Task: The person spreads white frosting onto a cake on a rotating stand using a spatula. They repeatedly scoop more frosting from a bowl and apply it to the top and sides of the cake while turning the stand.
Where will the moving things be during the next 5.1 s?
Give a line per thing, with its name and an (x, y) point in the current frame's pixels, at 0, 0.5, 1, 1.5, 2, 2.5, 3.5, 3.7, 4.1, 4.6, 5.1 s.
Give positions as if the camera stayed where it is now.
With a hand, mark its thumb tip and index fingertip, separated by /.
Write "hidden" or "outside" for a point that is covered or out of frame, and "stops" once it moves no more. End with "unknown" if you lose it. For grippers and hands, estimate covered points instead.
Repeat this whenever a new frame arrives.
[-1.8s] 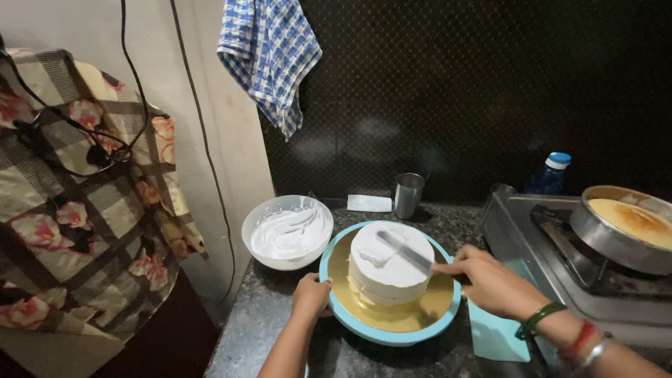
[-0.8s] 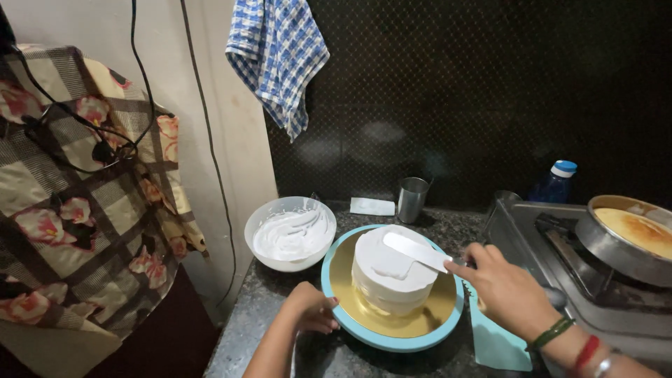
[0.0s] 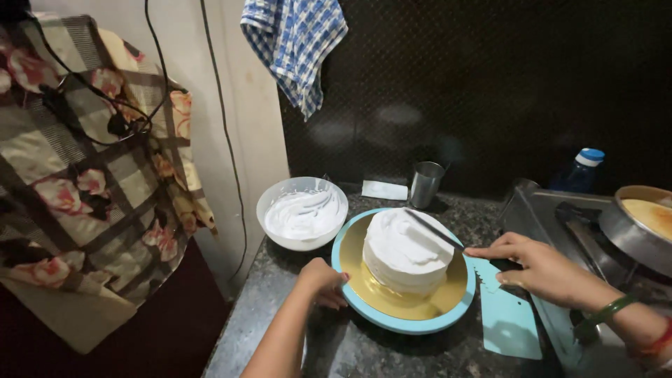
metal icing spatula: (449, 240) (453, 245) (439, 234) (444, 236) (437, 242) (447, 239) (451, 232) (463, 234) (445, 245) (466, 236) (461, 239)
turquoise cake turntable with gold board: (404, 272) (403, 275) (402, 273) (404, 270) (405, 269) (414, 272) (418, 252) stops
white frosted cake: (407, 251) (407, 253) (405, 249) (406, 247) (406, 245) (415, 249) (420, 232) (419, 230) (418, 236) stops
left hand: (350, 276)/(341, 289) (348, 282)/(344, 290) (346, 280)/(338, 288) (349, 278)/(341, 284) (346, 236)/(344, 248) (354, 257)/(356, 264) (368, 252)/(368, 256) (364, 251)/(361, 253) (367, 258)/(360, 263) (377, 276)/(370, 289) (376, 276)/(371, 283)
right hand: (495, 281)/(465, 249) (508, 276)/(465, 248) (491, 257)/(452, 233) (495, 258)/(455, 238) (487, 277)/(452, 252) (493, 274)/(459, 247) (493, 264)/(462, 240) (500, 265)/(472, 243) (488, 276)/(455, 251) (515, 269)/(478, 245) (510, 267)/(471, 245)

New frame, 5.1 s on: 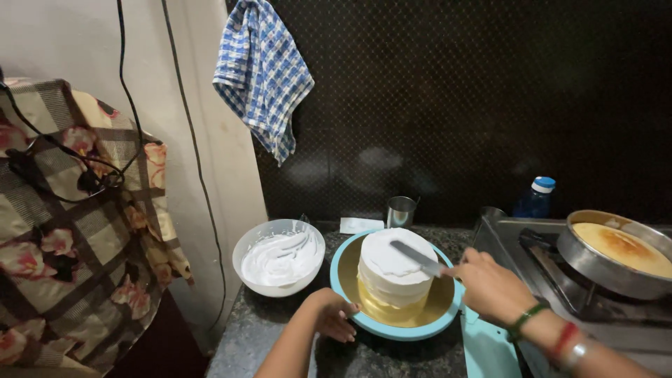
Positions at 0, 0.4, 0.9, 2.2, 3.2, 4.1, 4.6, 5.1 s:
metal icing spatula: (432, 267) (434, 261) (423, 282) (442, 258) (435, 260) (375, 222) (302, 244) (323, 251)
left hand: (357, 310)/(353, 318) (361, 317)/(350, 329) (354, 299)/(337, 314) (364, 318)/(352, 335) (359, 315)/(356, 323) (291, 274)/(306, 304) (261, 274)/(254, 274) (265, 265)/(263, 263)
right hand: (477, 291)/(441, 272) (480, 286)/(444, 267) (471, 305)/(431, 285) (469, 283)/(449, 264) (466, 285)/(444, 266) (397, 229)/(389, 218) (318, 230)/(316, 238) (334, 239)/(326, 245)

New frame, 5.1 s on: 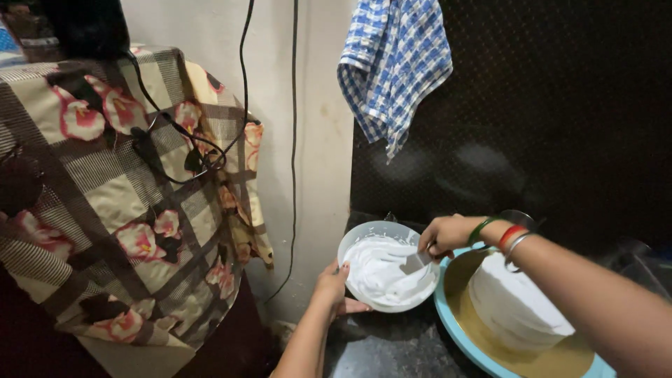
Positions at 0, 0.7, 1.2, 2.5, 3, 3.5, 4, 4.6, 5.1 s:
metal icing spatula: (418, 261) (533, 254) (590, 311) (550, 303) (554, 295) (551, 306) (533, 320) (546, 326) (548, 323)
turquoise cake turntable with gold board: (522, 318) (522, 318) (504, 323) (499, 325) (493, 319) (496, 321) (502, 326) (500, 329) (495, 326)
white frosted cake: (519, 301) (519, 301) (506, 301) (501, 301) (496, 295) (497, 295) (503, 302) stops
left hand: (347, 264)/(340, 259) (385, 313)/(416, 324) (405, 306)/(426, 324) (426, 310)/(421, 321) (427, 308)/(421, 327) (427, 300)/(417, 311) (431, 307)/(419, 319) (432, 319)/(422, 328) (435, 319)/(422, 324)
right hand: (433, 252)/(420, 256) (576, 287)/(552, 262) (655, 349)/(614, 321) (602, 340)/(559, 303) (608, 340)/(564, 300) (585, 343)/(556, 316) (579, 358)/(543, 326) (599, 371)/(556, 329) (603, 370)/(558, 326)

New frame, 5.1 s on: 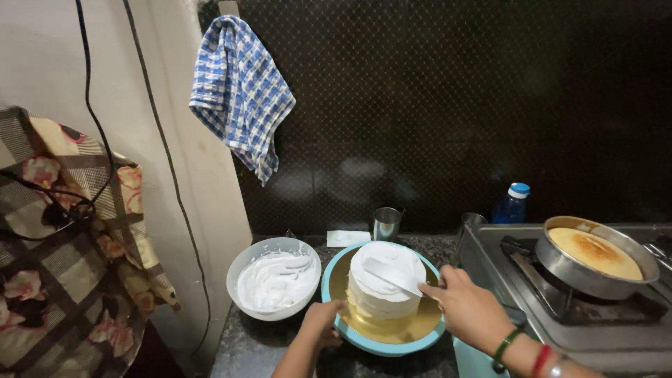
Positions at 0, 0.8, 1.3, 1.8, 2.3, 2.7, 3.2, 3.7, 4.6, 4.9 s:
metal icing spatula: (410, 283) (423, 271) (427, 274) (420, 262) (388, 239) (321, 249) (306, 248) (297, 262) (405, 263) (431, 267)
left hand: (345, 309)/(339, 316) (348, 314)/(342, 330) (356, 325)/(350, 351) (356, 318)/(356, 347) (328, 279)/(316, 284) (247, 265)/(233, 272) (222, 253)/(228, 266) (211, 254)/(223, 268) (332, 286)/(308, 306) (326, 290)/(321, 318)
right hand: (448, 309)/(418, 284) (453, 293)/(431, 280) (463, 295)/(438, 278) (446, 286)/(427, 265) (417, 248)/(404, 237) (344, 243)/(340, 245) (312, 248)/(308, 254) (304, 255)/(296, 259) (439, 284)/(411, 268) (463, 280)/(439, 267)

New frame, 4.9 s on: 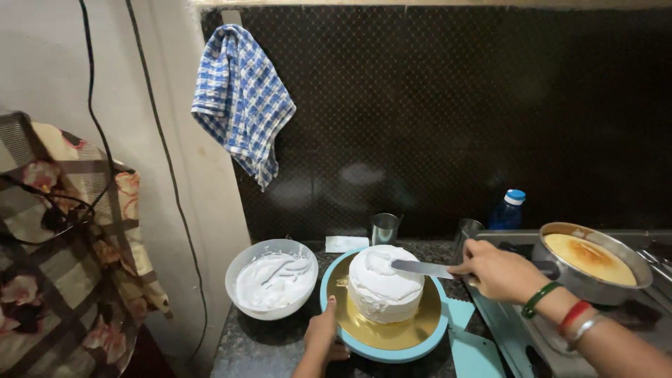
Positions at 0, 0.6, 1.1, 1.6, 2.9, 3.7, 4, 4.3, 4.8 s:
metal icing spatula: (437, 270) (415, 280) (412, 294) (408, 293) (427, 275) (408, 289) (428, 275) (406, 271) (409, 277)
left hand: (331, 294)/(326, 323) (339, 297)/(337, 315) (341, 309)/(342, 341) (344, 313)/(346, 343) (340, 304)/(346, 325) (349, 313)/(347, 334) (356, 324)/(354, 345) (346, 312)/(336, 328) (347, 321)/(342, 335)
right hand: (469, 283)/(445, 270) (446, 303)/(424, 284) (442, 317)/(420, 297) (442, 316)/(417, 297) (459, 296)/(437, 279) (432, 306)/(415, 289) (462, 297)/(440, 282) (432, 289)/(413, 273) (439, 293)/(416, 278)

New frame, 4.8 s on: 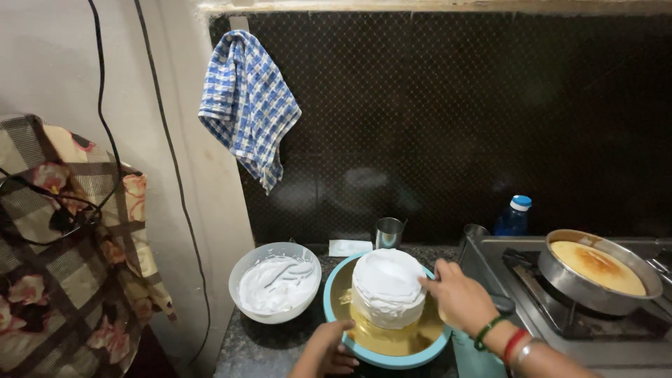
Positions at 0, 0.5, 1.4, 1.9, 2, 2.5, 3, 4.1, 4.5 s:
metal icing spatula: (412, 278) (413, 281) (403, 298) (419, 295) (413, 289) (429, 287) (421, 292) stops
left hand: (350, 321)/(345, 335) (352, 320)/(349, 337) (361, 329)/(351, 337) (361, 338)/(349, 342) (351, 323)/(343, 331) (358, 327)/(350, 333) (384, 347)/(378, 351) (396, 354)/(384, 370) (371, 336)/(369, 344)
right hand: (441, 295)/(419, 280) (442, 303)/(421, 282) (429, 316)/(412, 300) (449, 314)/(429, 299) (441, 308)/(420, 288) (456, 310)/(440, 298) (448, 315)/(430, 298) stops

